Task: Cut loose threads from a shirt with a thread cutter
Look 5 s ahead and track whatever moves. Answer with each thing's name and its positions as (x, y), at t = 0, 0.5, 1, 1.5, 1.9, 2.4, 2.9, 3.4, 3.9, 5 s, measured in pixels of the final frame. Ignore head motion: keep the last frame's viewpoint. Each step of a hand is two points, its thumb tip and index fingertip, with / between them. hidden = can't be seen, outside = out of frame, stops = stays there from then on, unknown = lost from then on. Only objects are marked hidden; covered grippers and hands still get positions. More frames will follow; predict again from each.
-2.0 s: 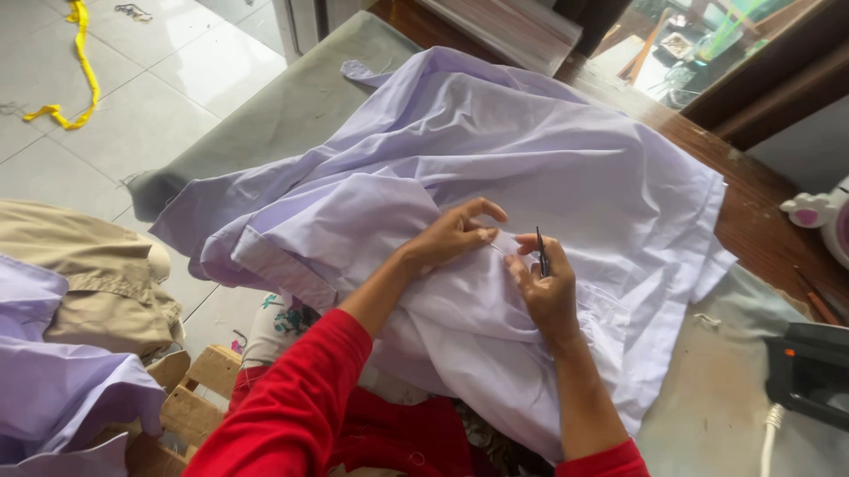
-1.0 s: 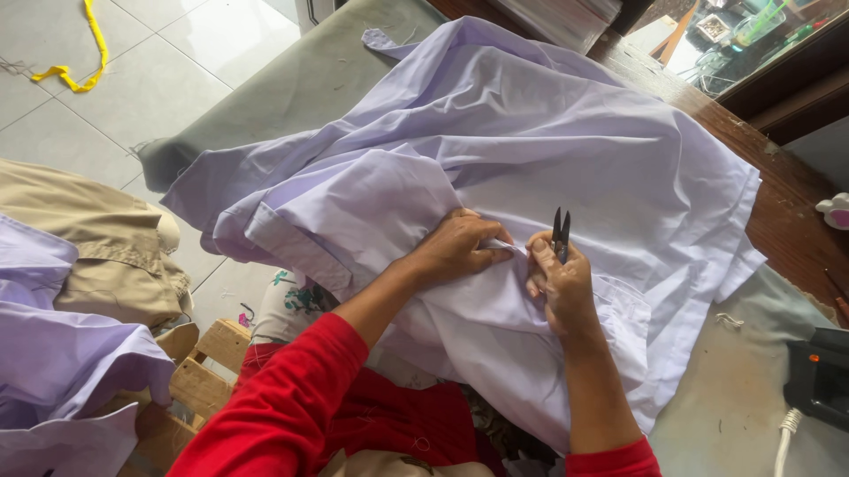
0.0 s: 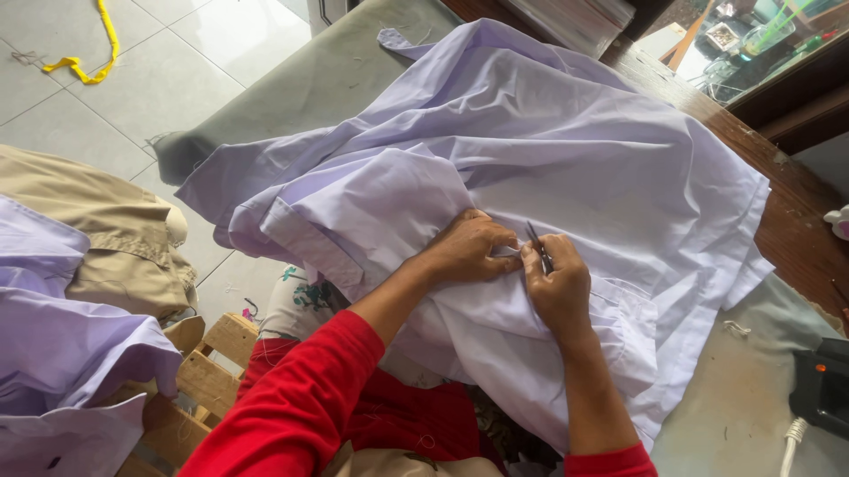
lavender shirt: (520, 201) (518, 201) (520, 202) (519, 202) (517, 201) (516, 202) (514, 204) (510, 203) (511, 201) (530, 216)
black thread cutter: (539, 248) (558, 240) (554, 265) (552, 264) (547, 263) (541, 262) (554, 254) (550, 280) (548, 260) (576, 235)
left hand: (517, 265)/(520, 255) (523, 261)/(518, 253) (524, 255)/(520, 254) (523, 256)/(519, 254) (523, 258)/(516, 257) (522, 263)/(518, 261) (517, 266)/(516, 258) (516, 265)/(515, 255) (516, 266)/(518, 254) (422, 257)/(416, 257)
right hand: (526, 247)/(529, 252) (557, 250)/(551, 251) (545, 269)/(550, 265) (539, 270)/(546, 265) (536, 265)/(542, 262) (531, 266)/(538, 260) (525, 261)/(537, 243) (528, 277)/(525, 280) (521, 259)/(523, 245) (559, 229)/(541, 254)

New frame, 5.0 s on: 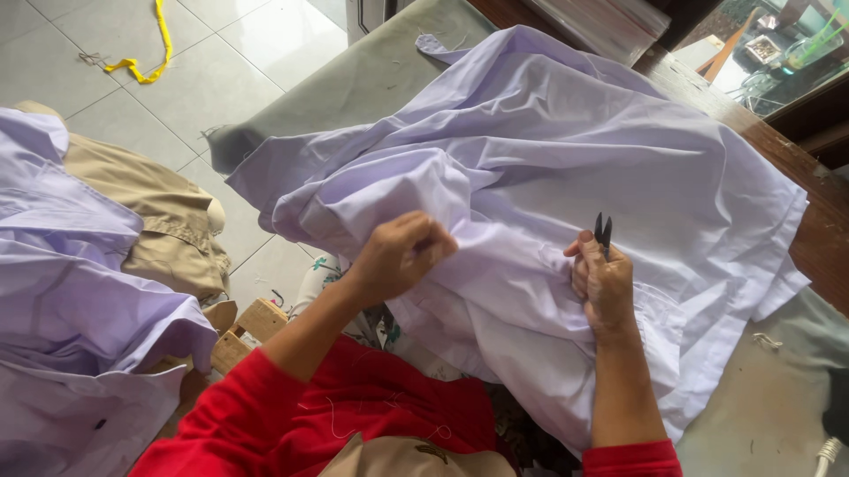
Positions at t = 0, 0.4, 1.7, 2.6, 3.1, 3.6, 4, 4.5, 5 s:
lavender shirt: (557, 212) (560, 220) (547, 233) (572, 170) (563, 200) (556, 185) (546, 189) (567, 204) (582, 202)
black thread cutter: (602, 236) (669, 257) outside (769, 431) (771, 429) (649, 285) (823, 297) outside outside
left hand: (451, 247)/(445, 247) (394, 316)/(392, 321) unknown
right hand: (585, 229)/(566, 254) (651, 248)/(616, 262) outside (798, 382)/(804, 393) (742, 434)/(738, 441) (646, 288)/(665, 260) (781, 291)/(775, 285) (846, 287)/(845, 292) outside

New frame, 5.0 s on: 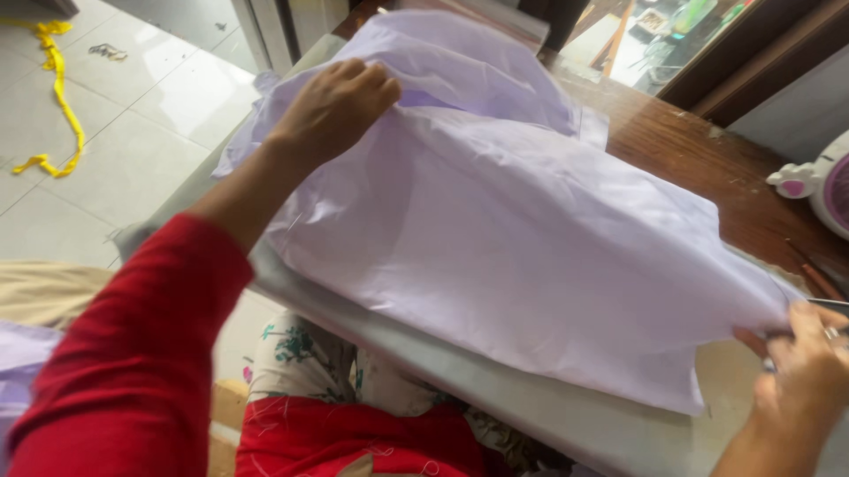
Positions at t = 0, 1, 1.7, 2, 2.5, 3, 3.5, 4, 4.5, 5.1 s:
lavender shirt: (491, 219) (448, 222) (441, 219) (449, 222) (446, 223) (442, 221) (440, 221) (440, 221) (446, 222) (458, 227)
black thread cutter: (783, 347) (700, 342) (657, 371) (666, 467) (629, 354) (632, 359) (661, 433) (623, 358) (725, 420) (720, 436)
left hand: (379, 100)/(383, 103) (375, 240)/(395, 212) (589, 374)/(602, 338) (585, 372)/(599, 337) (582, 383)/(599, 376) (577, 388)/(601, 380) (578, 389)/(600, 381) (577, 388)/(600, 380) (583, 387)/(594, 378) (603, 408)/(622, 369)
right hand: (797, 303)/(795, 313) (673, 337)/(666, 324) (635, 372)/(633, 372) (639, 440)/(624, 458) (624, 359)/(626, 359) (616, 363)/(619, 355) (630, 420)/(631, 444) (618, 364)/(621, 363) (697, 406)/(673, 405) (686, 428)/(680, 430)

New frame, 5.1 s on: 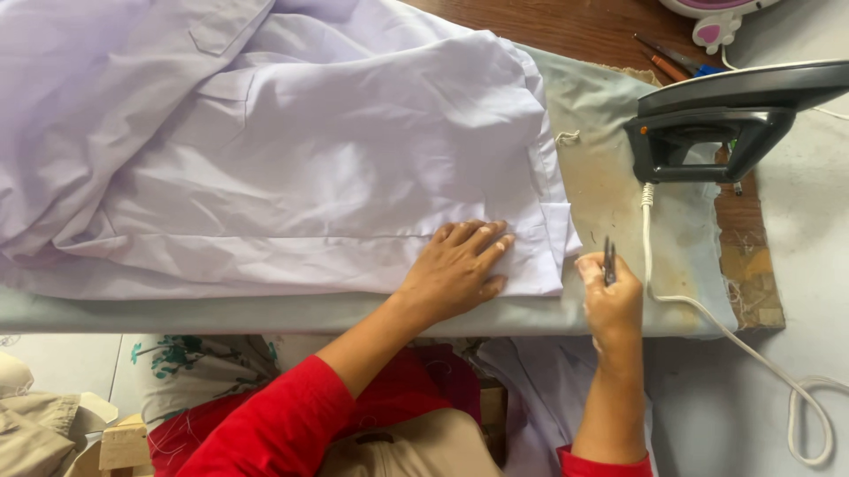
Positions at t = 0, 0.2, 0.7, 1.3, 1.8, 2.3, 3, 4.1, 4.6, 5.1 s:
lavender shirt: (279, 152) (279, 152) (269, 150) (276, 154) (262, 158) (265, 162) (260, 164) (266, 163) (254, 167) (270, 154)
black thread cutter: (609, 261) (616, 334) (553, 219) (567, 231) (615, 285) (522, 225) (539, 241) (519, 251) (534, 241) (372, 219)
left hand: (501, 282)/(509, 237) (503, 282)/(510, 237) (504, 280)/(514, 253) (507, 276)/(506, 253) (503, 271)/(504, 234) (490, 258)/(477, 213) (499, 253)/(494, 222) (493, 230)/(486, 231) (490, 230)/(482, 229) (236, 220)/(236, 216)
right hand: (580, 266)/(576, 269) (574, 314)/(569, 334) (548, 227)/(550, 226) (532, 239)/(540, 221) (557, 273)/(569, 297) (505, 231)/(503, 229) (534, 252)/(523, 255) (517, 261)/(516, 258) (524, 245)/(524, 238) (347, 244)/(338, 226)

